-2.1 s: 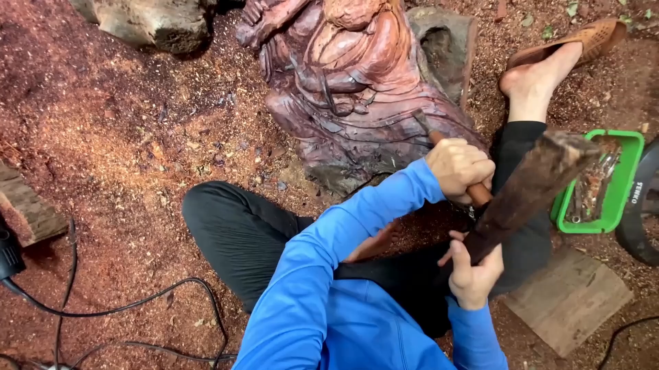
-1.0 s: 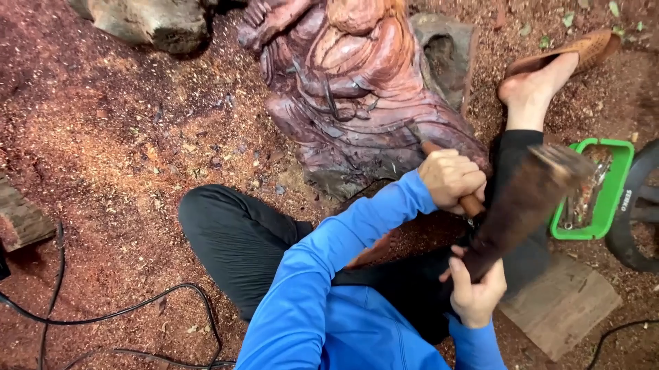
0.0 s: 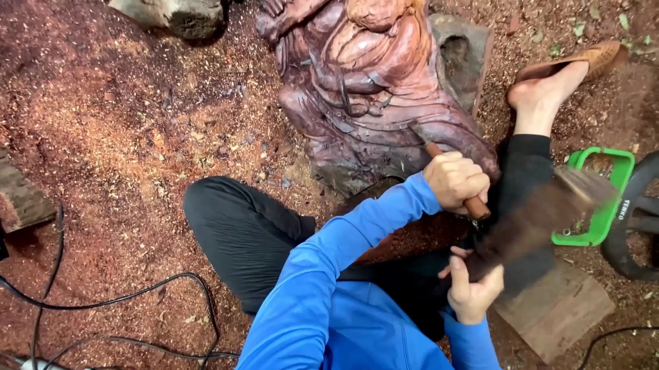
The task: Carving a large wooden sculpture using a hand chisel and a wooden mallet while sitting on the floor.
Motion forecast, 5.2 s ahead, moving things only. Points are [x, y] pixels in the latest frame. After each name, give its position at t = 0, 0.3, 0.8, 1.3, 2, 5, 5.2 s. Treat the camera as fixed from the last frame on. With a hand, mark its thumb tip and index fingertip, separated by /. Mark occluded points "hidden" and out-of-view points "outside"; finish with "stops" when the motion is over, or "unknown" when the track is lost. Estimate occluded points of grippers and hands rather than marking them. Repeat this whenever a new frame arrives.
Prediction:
wood-handled chisel: [449, 171] [402, 226] [397, 245] [399, 258] [397, 270] [388, 255] [389, 246]
long dark wooden mallet: [525, 226] [487, 274] [456, 299] [447, 309] [459, 324] [429, 321] [432, 300]
left hand: [484, 196]/[479, 192] [436, 248]/[429, 236] [446, 284]/[461, 264] [441, 304]/[446, 282] [435, 291]/[443, 280] [418, 286]/[425, 281] [426, 280]/[426, 270]
right hand: [456, 261]/[475, 250] [463, 307]/[468, 297] [466, 339]/[455, 308] [501, 272]/[571, 266] [611, 62]/[588, 40] outside [420, 361]/[412, 367]

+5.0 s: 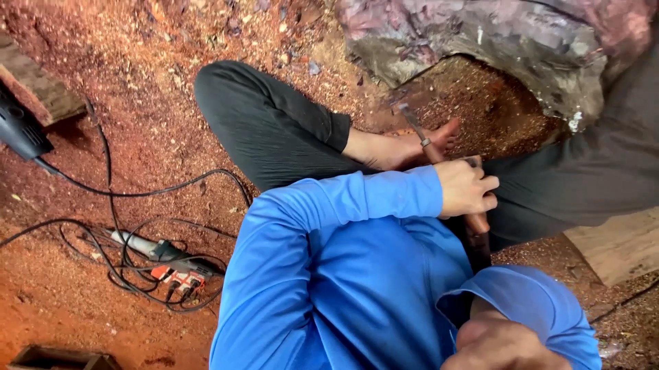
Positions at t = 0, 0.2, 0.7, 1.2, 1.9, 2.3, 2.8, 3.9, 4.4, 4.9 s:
wood-handled chisel: [441, 164] [443, 154] [461, 163] [577, 82] outside outside outside outside outside outside
long dark wooden mallet: [479, 238] [486, 219] [506, 239] [585, 193] outside outside outside outside outside outside
left hand: [473, 201]/[483, 197] [484, 196]/[487, 184] [497, 201]/[514, 190] [634, 150]/outside outside outside outside outside outside outside
right hand: [469, 353]/[463, 358] [442, 297]/[430, 302] [638, 203]/outside [526, 226]/[546, 198] [592, 194]/[622, 168] [586, 166]/[614, 152] [559, 152]/[576, 140] [542, 136]/[545, 130] [546, 122]/[550, 119] [537, 126]/[539, 125]

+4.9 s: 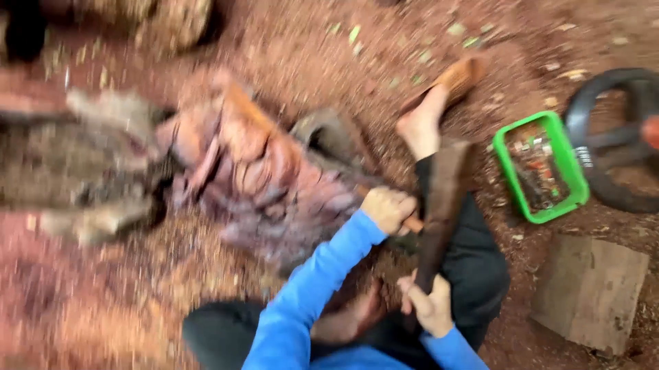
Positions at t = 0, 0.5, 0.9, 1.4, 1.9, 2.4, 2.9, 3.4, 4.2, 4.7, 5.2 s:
long dark wooden mallet: [438, 221] [507, 230] [492, 233] [466, 218] [509, 268] [480, 228] [510, 232] [471, 219] [502, 234] [465, 232] [515, 237]
left hand: [417, 221]/[409, 208] [422, 227]/[422, 213] [420, 226]/[420, 210] [422, 222]/[419, 206] [419, 219]/[417, 207] [413, 223]/[412, 206] [423, 223]/[421, 211] [419, 222]/[415, 210] [422, 217]/[416, 207] [419, 216]/[412, 206] [420, 220]/[414, 211]
right hand: [405, 286]/[407, 284] [440, 301]/[442, 291] [429, 302]/[434, 290] [416, 297]/[421, 292] [418, 293]/[424, 290] [406, 287]/[411, 284] [440, 305]/[444, 294] [426, 300]/[429, 291] [420, 291]/[424, 287] [413, 298]/[415, 293] [439, 312]/[444, 301]

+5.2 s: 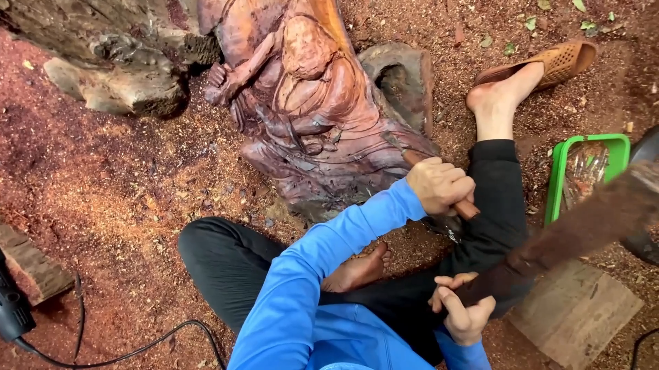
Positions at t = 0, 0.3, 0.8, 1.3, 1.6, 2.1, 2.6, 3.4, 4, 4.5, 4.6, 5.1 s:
wood-handled chisel: [428, 173] [427, 169] [430, 171] [435, 184] [425, 177] [420, 177] [418, 174] [424, 178] [429, 157] [428, 160] [425, 157] [444, 145]
long dark wooden mallet: [556, 245] [498, 208] [547, 272] [536, 231] [577, 296] [548, 257] [502, 207] [510, 219] [505, 192] [545, 219] [501, 180] [507, 189]
left hand: [463, 201]/[464, 191] [467, 195]/[463, 185] [470, 193]/[464, 187] [485, 217]/[473, 201] [466, 197]/[462, 192] [458, 201]/[455, 197] [456, 198]/[452, 189] [468, 201]/[464, 193] [466, 180]/[466, 169] [467, 180]/[464, 173] [464, 181]/[463, 171] [488, 162]/[483, 153]
right hand: [446, 293]/[454, 285] [433, 277]/[438, 274] [434, 277]/[442, 273] [438, 281]/[445, 275] [478, 298]/[497, 286] [431, 278]/[438, 274] [431, 275]/[437, 269] [434, 282]/[442, 268] [446, 262]/[457, 253] [442, 253]/[449, 248] [441, 251]/[447, 244] [442, 256]/[450, 250]

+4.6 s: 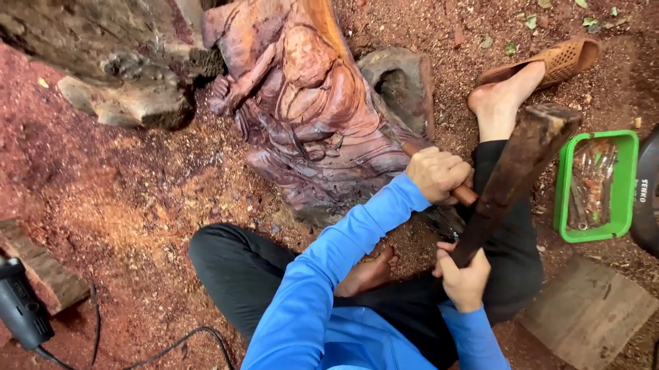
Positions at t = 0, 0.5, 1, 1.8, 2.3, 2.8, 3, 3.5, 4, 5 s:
wood-handled chisel: [426, 163] [445, 152] [441, 162] [224, 255] [171, 265] [191, 246] [194, 247] [183, 218] [229, 158] [233, 170]
long dark wooden mallet: [505, 185] [511, 194] [560, 262] [550, 216] [523, 134] [534, 147] [524, 141] [526, 140] [527, 138] [518, 142]
left hand: [466, 187]/[464, 177] [490, 168]/[484, 159] [473, 186]/[478, 174] [236, 261]/[227, 252] [187, 261]/[177, 261] [201, 244]/[192, 250] [200, 246]/[194, 247] [190, 226]/[182, 217] [206, 159]/[195, 156] [214, 173]/[201, 162]
right hand: [445, 257]/[451, 250] [447, 262]/[454, 256] [479, 279]/[492, 271] [538, 189]/[528, 177] [501, 166]/[504, 161] [521, 174]/[517, 169] [514, 168]/[512, 165] unknown

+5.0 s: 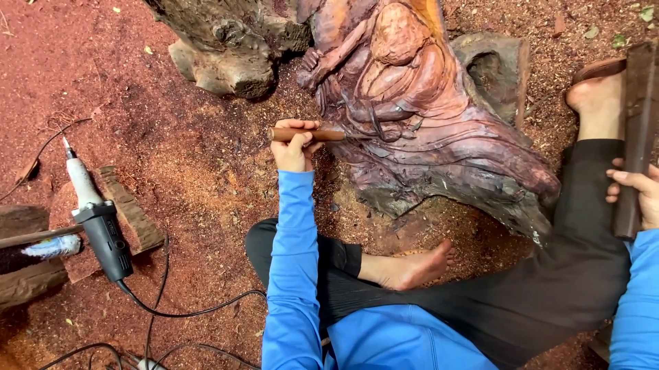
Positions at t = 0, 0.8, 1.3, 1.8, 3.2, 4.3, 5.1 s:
wood-handled chisel: [323, 136] [327, 146] [334, 142] [350, 140] hidden [342, 162] [353, 159]
long dark wooden mallet: [635, 142] [631, 140] [494, 74] [375, 113] [440, 145] [465, 226] [350, 218]
left hand: [306, 136]/[297, 124] [321, 146]/[311, 139] [342, 140]/[329, 134] [349, 139]/[338, 139] [363, 147]/[352, 138] [355, 161]/[347, 151] [367, 153]/[361, 154]
right hand: [620, 174]/[615, 160] [617, 174]/[623, 161] [503, 140]/[509, 92] [327, 110]/[337, 112] [418, 127]/[422, 126] [465, 283]/[478, 246] [374, 260]/[379, 219]

